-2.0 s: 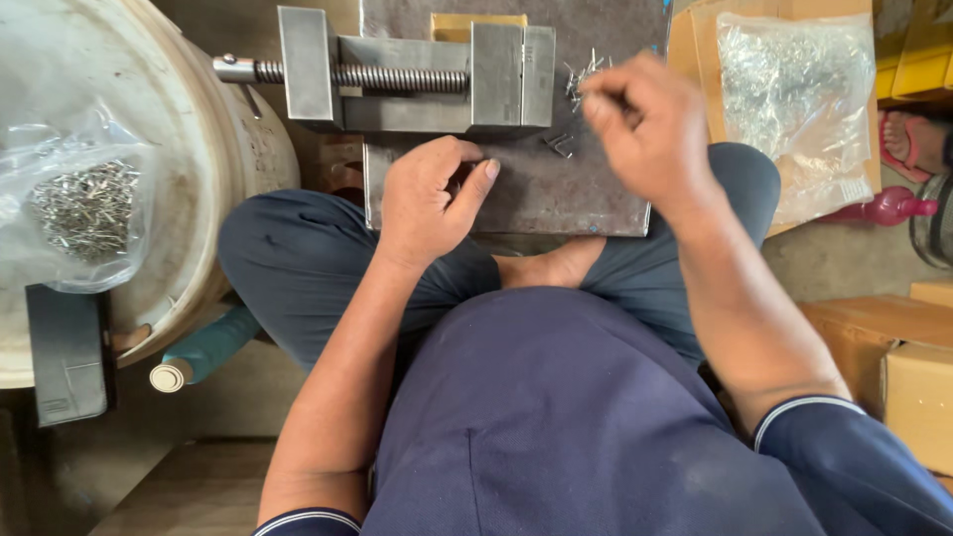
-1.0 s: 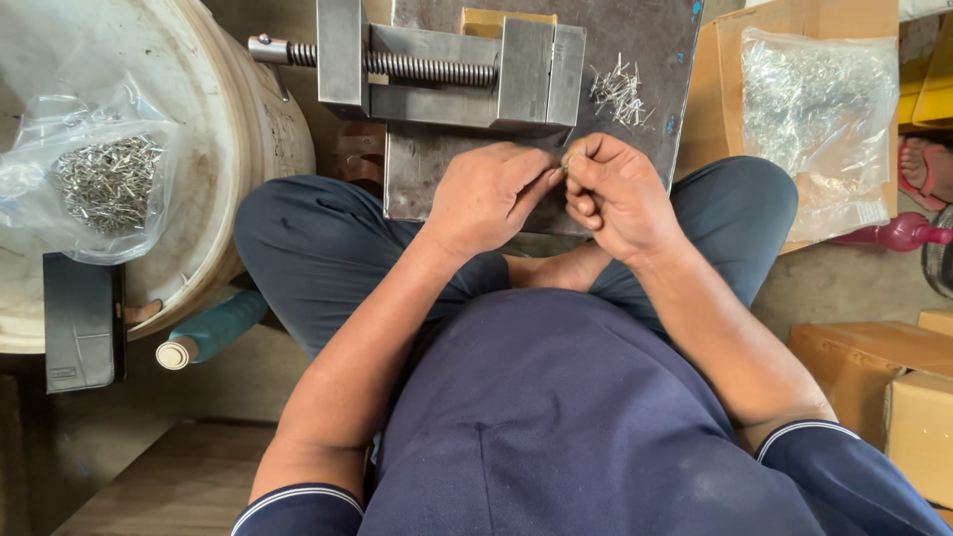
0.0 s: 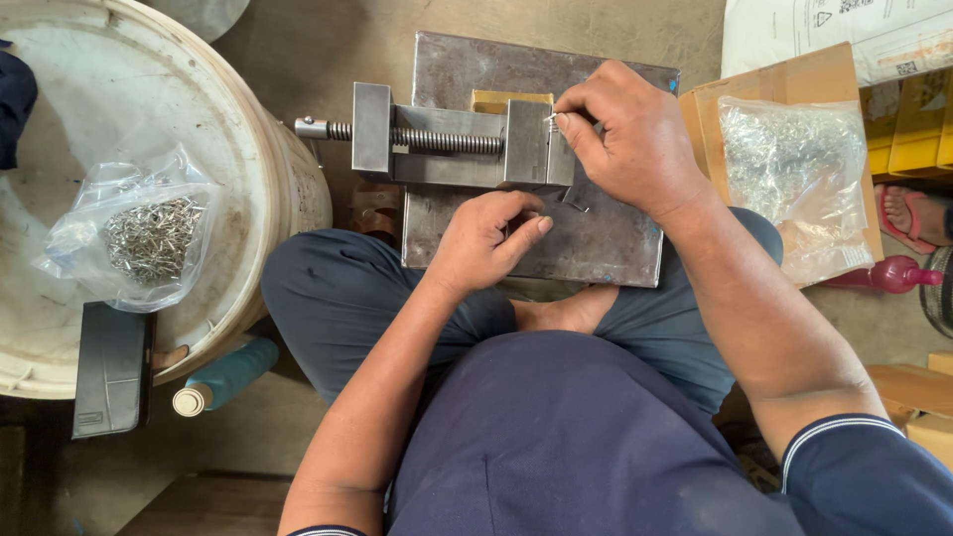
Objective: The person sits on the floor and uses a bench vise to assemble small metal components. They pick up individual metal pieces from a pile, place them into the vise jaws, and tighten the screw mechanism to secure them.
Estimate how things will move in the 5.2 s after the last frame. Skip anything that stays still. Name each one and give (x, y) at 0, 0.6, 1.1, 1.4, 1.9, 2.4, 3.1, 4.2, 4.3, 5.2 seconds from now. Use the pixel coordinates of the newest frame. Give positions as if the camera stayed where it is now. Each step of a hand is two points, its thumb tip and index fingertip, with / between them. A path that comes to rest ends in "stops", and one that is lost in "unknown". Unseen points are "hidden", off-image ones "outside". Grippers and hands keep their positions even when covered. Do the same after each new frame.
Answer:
small metal pin: hidden hidden hidden (578, 212) (578, 212) (578, 212) (572, 217) (560, 140) (557, 138) hidden
right hand: (564, 118)/(568, 112) (570, 207)/(581, 203) (579, 200)/(591, 194) (604, 200)/(606, 192) (585, 213)/(591, 212) (596, 219)/(595, 210) (582, 229)/(575, 220) (574, 138)/(579, 133) (570, 135)/(572, 128) (578, 213)/(581, 204)

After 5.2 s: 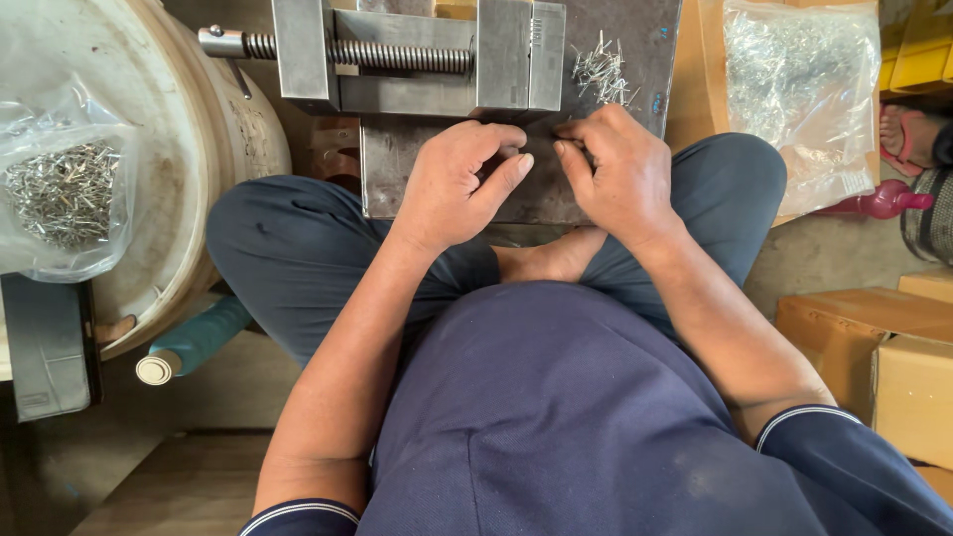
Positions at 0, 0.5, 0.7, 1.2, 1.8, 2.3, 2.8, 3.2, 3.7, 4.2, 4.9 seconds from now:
small metal pin: (554, 138) (546, 164) (541, 160) (560, 83) (542, 33) hidden hidden hidden hidden hidden hidden
small metal pin: hidden hidden hidden hidden hidden hidden (620, 128) (614, 132) (595, 154) (547, 168) (542, 152)
left hand: (526, 163)/(519, 142) (533, 171)/(532, 137) (534, 171)/(527, 164) (533, 173)/(522, 150) (528, 167)/(520, 149) (526, 164)/(518, 148) (530, 165)/(518, 148) (543, 175)/(530, 156) (546, 184)/(539, 153) (543, 175)/(531, 175) (546, 172)/(532, 155)
right hand: (561, 144)/(564, 133) (563, 155)/(559, 156) (555, 154)/(550, 155) (570, 90)/(580, 83) (568, 41)/(567, 27) (583, 134)/(616, 56) (632, 154)/(647, 112) (617, 146)/(618, 134) (602, 158)/(604, 157) (563, 168)/(561, 163) (572, 150)/(570, 150)

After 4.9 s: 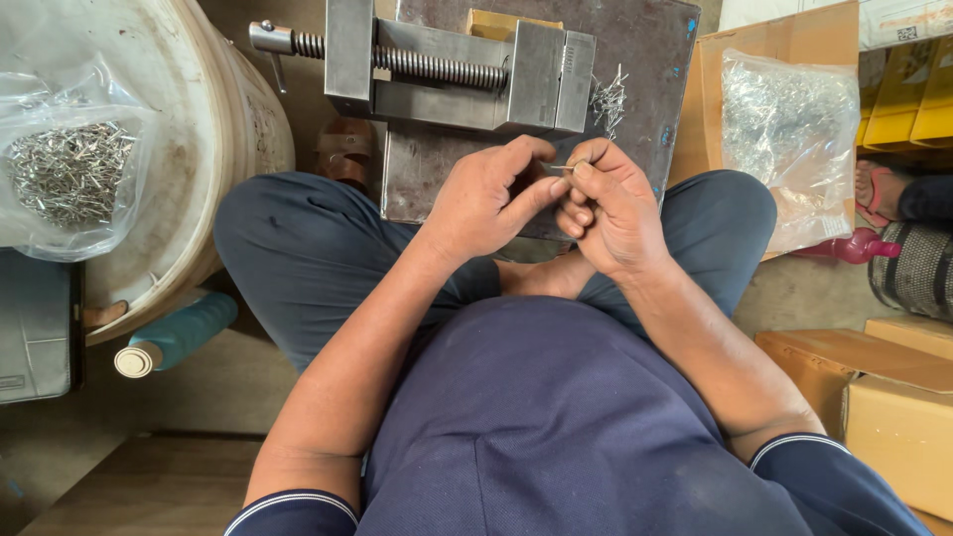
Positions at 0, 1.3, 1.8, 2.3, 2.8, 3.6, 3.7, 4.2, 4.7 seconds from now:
small metal pin: (557, 167) (571, 69) hidden hidden hidden hidden hidden hidden hidden
left hand: (561, 186)/(547, 169) (548, 178)/(541, 175) (548, 184)/(542, 177) (559, 165)/(552, 151) (577, 186)/(567, 166) (563, 171)/(560, 161) (566, 175)/(562, 162) (568, 177)/(569, 168) (557, 168)/(549, 159)
right hand: (585, 167)/(582, 168) (587, 78)/(586, 62) (646, 168)/(647, 156) (609, 141)/(620, 134) (619, 151)/(627, 145) (574, 170)/(587, 151) (578, 164)/(597, 147) (574, 173)/(585, 150) (572, 176)/(574, 157)

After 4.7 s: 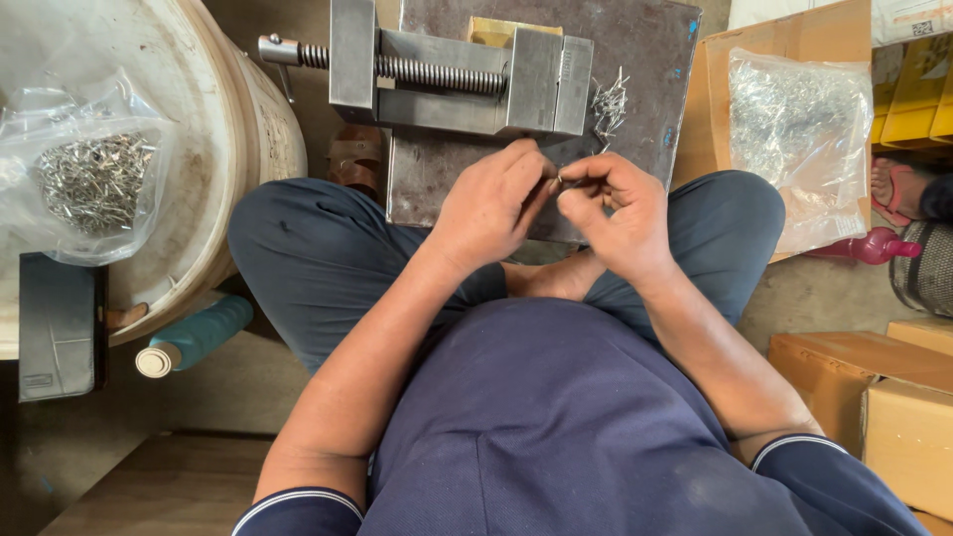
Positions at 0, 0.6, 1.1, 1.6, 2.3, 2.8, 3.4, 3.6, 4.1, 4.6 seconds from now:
small metal pin: (558, 179) (578, 103) (570, 85) (572, 76) (573, 73) hidden hidden hidden hidden hidden
small metal pin: hidden hidden hidden hidden hidden hidden (599, 172) (582, 182) (582, 157) (568, 70)
left hand: (551, 189)/(543, 181) (555, 193)/(543, 186) (555, 192)/(542, 188) (555, 194)/(544, 191) (556, 193)/(544, 190) (545, 184)/(537, 178) (555, 188)/(550, 172) (559, 197)/(560, 164) (562, 202)/(553, 181) (553, 192)/(546, 174)
right hand: (568, 195)/(569, 177) (594, 105)/(604, 100) (582, 76)/(594, 77) (585, 67)/(597, 69) (583, 66)/(593, 65) (635, 131)/(637, 121) (605, 180)/(612, 175) (599, 180)/(595, 184) (590, 159)/(598, 155) (580, 70)/(587, 63)

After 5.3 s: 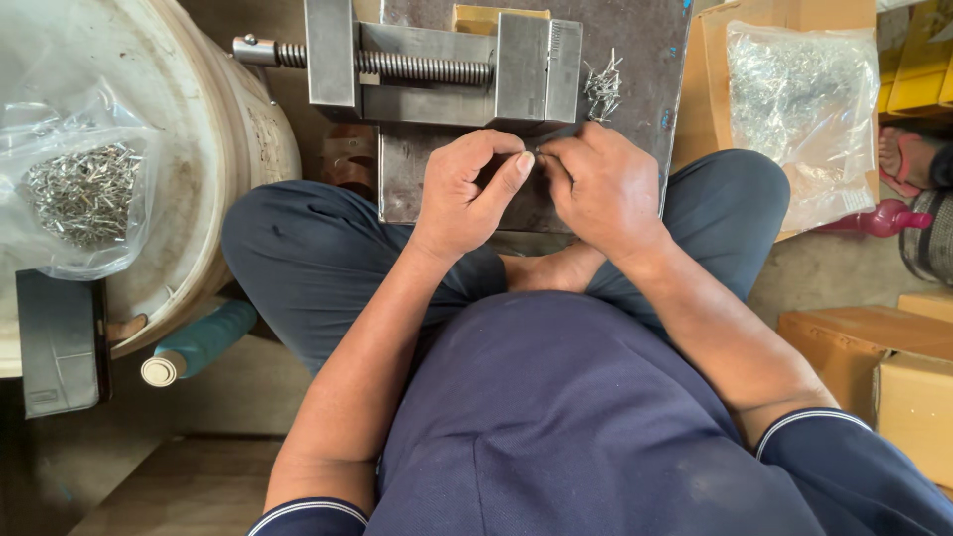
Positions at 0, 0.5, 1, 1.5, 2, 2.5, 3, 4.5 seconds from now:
small metal pin: (538, 155) (543, 168) (548, 166) (556, 172) (569, 73) (560, 57) hidden hidden
left hand: (529, 157)/(522, 152) (529, 160)/(521, 154) (541, 170)/(531, 164) (553, 188)/(544, 182) (551, 185)/(541, 165) (547, 186)/(539, 168) (545, 180)/(538, 165) (550, 177)/(543, 178)
right hand: (547, 160)/(549, 153) (561, 164)/(560, 155) (558, 166)/(558, 158) (572, 172)/(572, 167) (586, 78)/(595, 70) (572, 56)/(577, 49) (623, 145)/(624, 135) (566, 174)/(568, 164)

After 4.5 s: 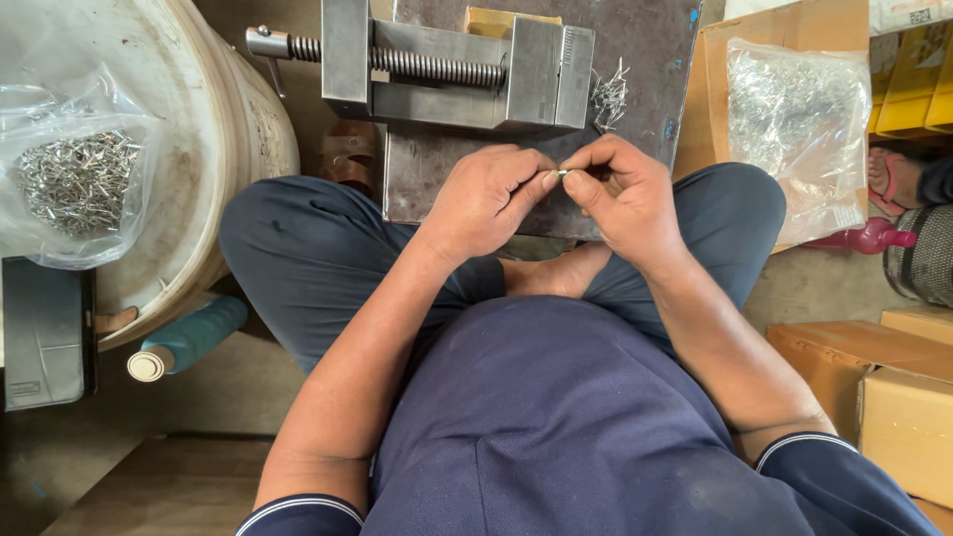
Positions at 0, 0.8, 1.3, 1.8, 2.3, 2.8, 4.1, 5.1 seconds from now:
small metal pin: (560, 173) (562, 168) (562, 167) (577, 70) hidden hidden hidden hidden
small metal pin: hidden hidden hidden hidden hidden (547, 166) (570, 71) (569, 79)
left hand: (554, 178)/(547, 179) (551, 176)/(549, 172) (547, 169)/(548, 165) (537, 162)/(535, 171) (533, 158)/(535, 169) (534, 157)/(533, 161) (547, 176)/(543, 171) (547, 174)/(541, 170)
right hand: (569, 176)/(571, 167) (584, 163)/(584, 160) (582, 164)/(581, 168) (597, 78)/(606, 71) (602, 87)/(607, 78) (548, 180)/(547, 169) (586, 75)/(591, 67) (608, 80)/(611, 65)

